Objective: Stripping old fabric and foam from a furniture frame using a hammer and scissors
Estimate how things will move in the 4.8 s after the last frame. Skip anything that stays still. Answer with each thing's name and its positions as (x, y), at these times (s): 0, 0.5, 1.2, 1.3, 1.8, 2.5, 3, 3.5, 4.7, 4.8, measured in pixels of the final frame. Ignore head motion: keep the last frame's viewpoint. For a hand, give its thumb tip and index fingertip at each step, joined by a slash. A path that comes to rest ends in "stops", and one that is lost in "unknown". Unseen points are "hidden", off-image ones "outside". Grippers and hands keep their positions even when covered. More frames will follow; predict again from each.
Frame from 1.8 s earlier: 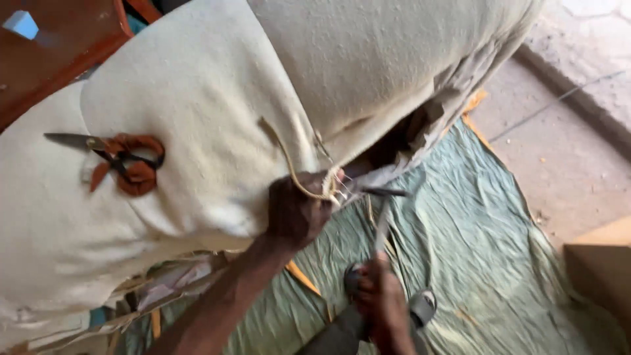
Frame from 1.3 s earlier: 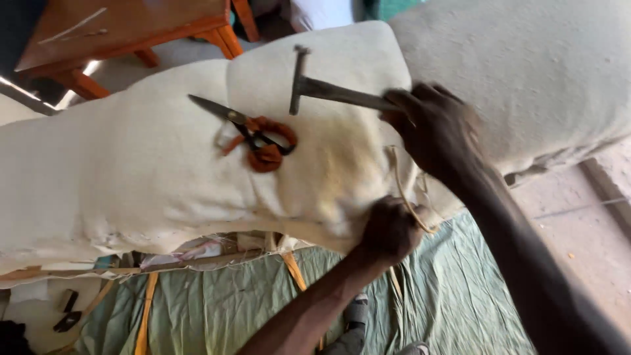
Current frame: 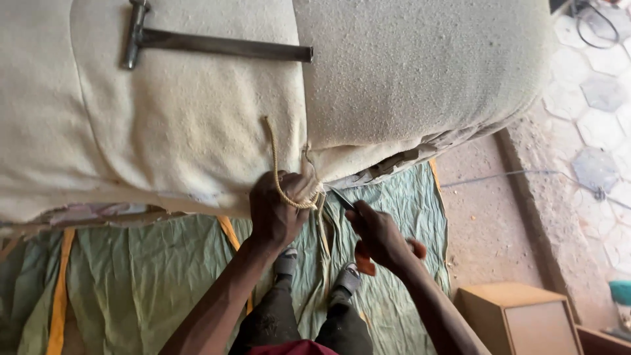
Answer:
scissors with orange-wrapped handles: (371, 227) (374, 184) (386, 175) (387, 170) (399, 168) (409, 168) (427, 164) (384, 231) (421, 185) (432, 177)
cream upholstery fabric: (232, 123) (232, 140) (241, 131) (241, 130) (241, 133) (265, 147) (259, 161) (254, 167) (241, 75) (242, 76)
beige piping cord: (277, 177) (280, 176) (288, 164) (288, 166) (287, 176) (297, 153) (302, 170) (296, 181) (315, 205) (316, 206)
left hand: (309, 200)/(301, 195) (308, 195)/(300, 188) (317, 184)/(318, 168) (315, 186)/(317, 174) (329, 190)/(320, 175) (285, 111)/(263, 98) (279, 119)/(263, 108) (279, 118)/(265, 111) (280, 119)/(269, 116) (282, 119)/(269, 117)
right hand: (347, 215)/(348, 222) (349, 180)/(354, 189) (354, 164)/(355, 179) (350, 157)/(351, 171) (360, 163)/(358, 157) (360, 165)/(366, 173) (366, 172)/(377, 179) (338, 188)/(342, 193) (362, 171)/(373, 171) (357, 178)/(369, 176)

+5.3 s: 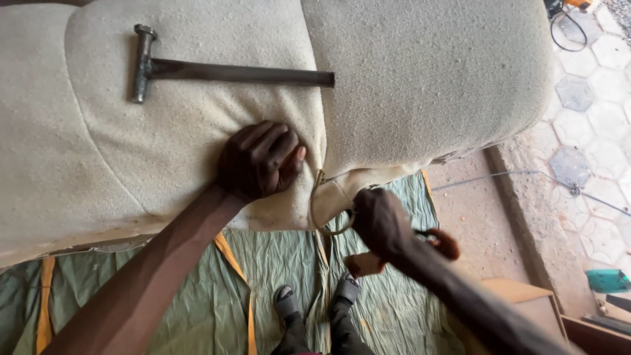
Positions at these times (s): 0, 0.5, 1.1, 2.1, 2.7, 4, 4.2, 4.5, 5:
scissors with orange-wrapped handles: (419, 242) (441, 194) (342, 265) (406, 235) (397, 213) (433, 201) (427, 195) (431, 199) (437, 176)
cream upholstery fabric: (261, 113) (262, 112) (262, 119) (262, 167) (260, 161) stops
beige piping cord: (323, 229) (327, 228) (327, 227) (342, 231) (335, 217) (332, 208) (331, 205) (332, 215) (338, 213)
left hand: (303, 153)/(288, 151) (305, 151)/(292, 150) (298, 155)/(288, 151) (321, 192)/(314, 226) (319, 192)/(299, 181) (332, 189)/(317, 181) (325, 190)/(320, 188) (320, 195)/(324, 234) (331, 201)/(325, 191)
right hand: (352, 214)/(360, 215) (359, 203)/(371, 191) (306, 258)/(332, 225) (377, 220)/(380, 239) (392, 226)/(384, 215) (376, 189)/(389, 194) (370, 184)/(383, 191) (372, 193)/(387, 198) (369, 175)/(388, 187)

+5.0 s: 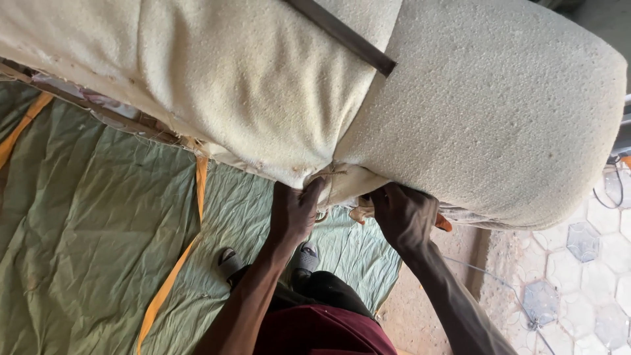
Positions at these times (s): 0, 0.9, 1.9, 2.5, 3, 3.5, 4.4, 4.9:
scissors with orange-wrapped handles: (436, 220) (436, 219) (435, 221) (433, 221) (443, 221) (462, 208) (398, 267) (459, 201)
cream upholstery fabric: (291, 108) (288, 101) (287, 106) (288, 108) (286, 104) (295, 53) (294, 44) (295, 47)
beige piping cord: (327, 197) (322, 210) (313, 207) (317, 207) (308, 196) (345, 196) (309, 185) (352, 188)
left hand: (326, 186)/(326, 175) (324, 167)/(324, 171) (313, 169)/(311, 166) (321, 168)/(317, 164) (317, 178)/(293, 184) (320, 130)/(293, 115) (321, 130)/(309, 119) (323, 135)/(314, 123)
right hand: (375, 182)/(386, 204) (377, 188)/(383, 206) (377, 186)/(388, 206) (377, 188)/(385, 211) (370, 188)/(388, 199) (368, 178)/(385, 180) (339, 188)/(354, 214) (366, 183)/(387, 190)

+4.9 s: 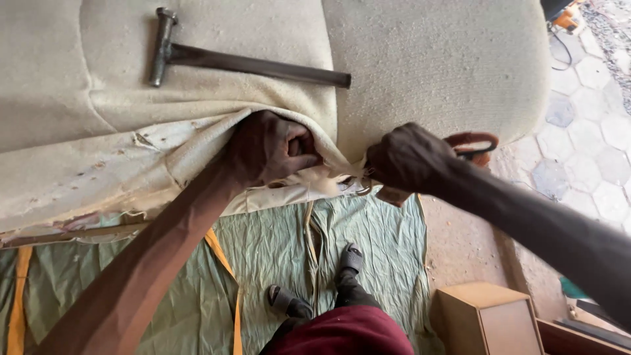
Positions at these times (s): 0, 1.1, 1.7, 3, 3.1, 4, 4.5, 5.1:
scissors with orange-wrapped handles: (459, 151) (460, 132) (422, 233) (458, 197) (456, 199) (429, 205) (445, 185) (384, 206)
cream upholstery fabric: (256, 99) (255, 99) (253, 95) (272, 141) (271, 142) (257, 129) (263, 136) (269, 142)
left hand: (322, 159)/(308, 154) (330, 154)/(315, 151) (327, 151)/(309, 151) (333, 199)/(319, 184) (332, 199)/(324, 188) (334, 183)/(331, 206) (326, 190)/(329, 212) (339, 201)/(332, 189)
right hand: (375, 176)/(394, 172) (376, 165)/(395, 162) (333, 209)/(367, 208) (386, 183)/(396, 191) (386, 187)/(393, 193) (380, 193)/(385, 201) (379, 177)/(395, 186) (368, 195)/(373, 205)

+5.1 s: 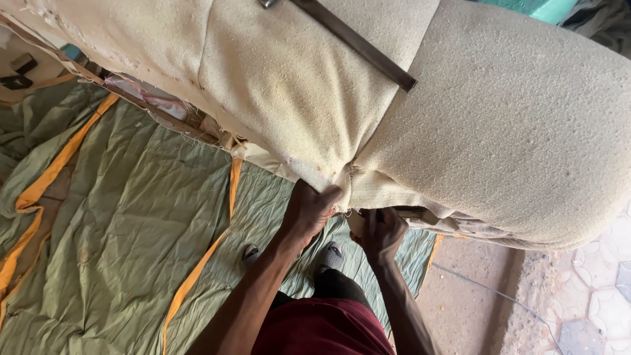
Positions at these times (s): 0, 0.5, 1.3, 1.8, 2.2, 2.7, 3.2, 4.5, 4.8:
scissors with orange-wrapped handles: (377, 229) (386, 227) (438, 240) (458, 235) (458, 239) (453, 235) (448, 249) (410, 261) (353, 229)
beige piping cord: hidden hidden hidden (348, 206) (348, 206) (348, 206) (348, 206) (342, 206) (321, 213)
left hand: (340, 194)/(341, 183) (369, 171)/(355, 168) (369, 175)/(365, 180) (364, 178)/(356, 180) (352, 183)/(348, 176) (356, 173)/(331, 193) (339, 167)/(323, 188) (337, 177)/(330, 185) (334, 186)/(325, 205)
right hand: (370, 210)/(369, 222) (379, 207)/(379, 219) (391, 193)/(398, 218) (388, 188)/(405, 209) (386, 193)/(399, 211) (383, 188)/(392, 200) (392, 202)/(391, 214) (369, 209)/(363, 223) (347, 217)/(349, 225)

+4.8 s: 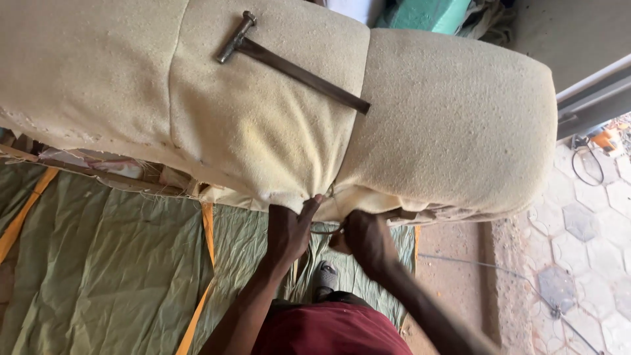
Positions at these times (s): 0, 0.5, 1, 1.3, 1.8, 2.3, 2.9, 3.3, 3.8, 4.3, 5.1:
scissors with orange-wrapped handles: (350, 240) (365, 247) (454, 247) (448, 161) (454, 176) (453, 166) (450, 156) (441, 158) (436, 154) (434, 149) (443, 148)
cream upholstery fabric: (281, 138) (285, 150) (286, 136) (289, 140) (303, 154) (307, 151) (293, 145) (308, 156) (319, 160) (323, 157) (312, 157)
beige piping cord: (326, 231) (330, 247) hidden hidden hidden hidden hidden hidden hidden hidden hidden
left hand: (321, 204)/(316, 224) (323, 202)/(310, 189) (329, 192)/(327, 202) (335, 196)/(337, 205) (338, 215)/(338, 227) (382, 233)/(363, 239) (327, 177)/(331, 173) (327, 182)/(328, 173) (340, 194)/(341, 177) (345, 200)/(348, 190) (341, 193)/(331, 190)
right hand: (342, 229)/(345, 237) (348, 231)/(356, 234) (448, 216)/(440, 227) (457, 117)/(441, 130) (457, 133)/(438, 151) (455, 122)/(439, 144) (433, 131)/(444, 146) (431, 136)/(443, 142) (433, 123)/(438, 135) (431, 121)/(432, 133) (434, 128)/(443, 135)

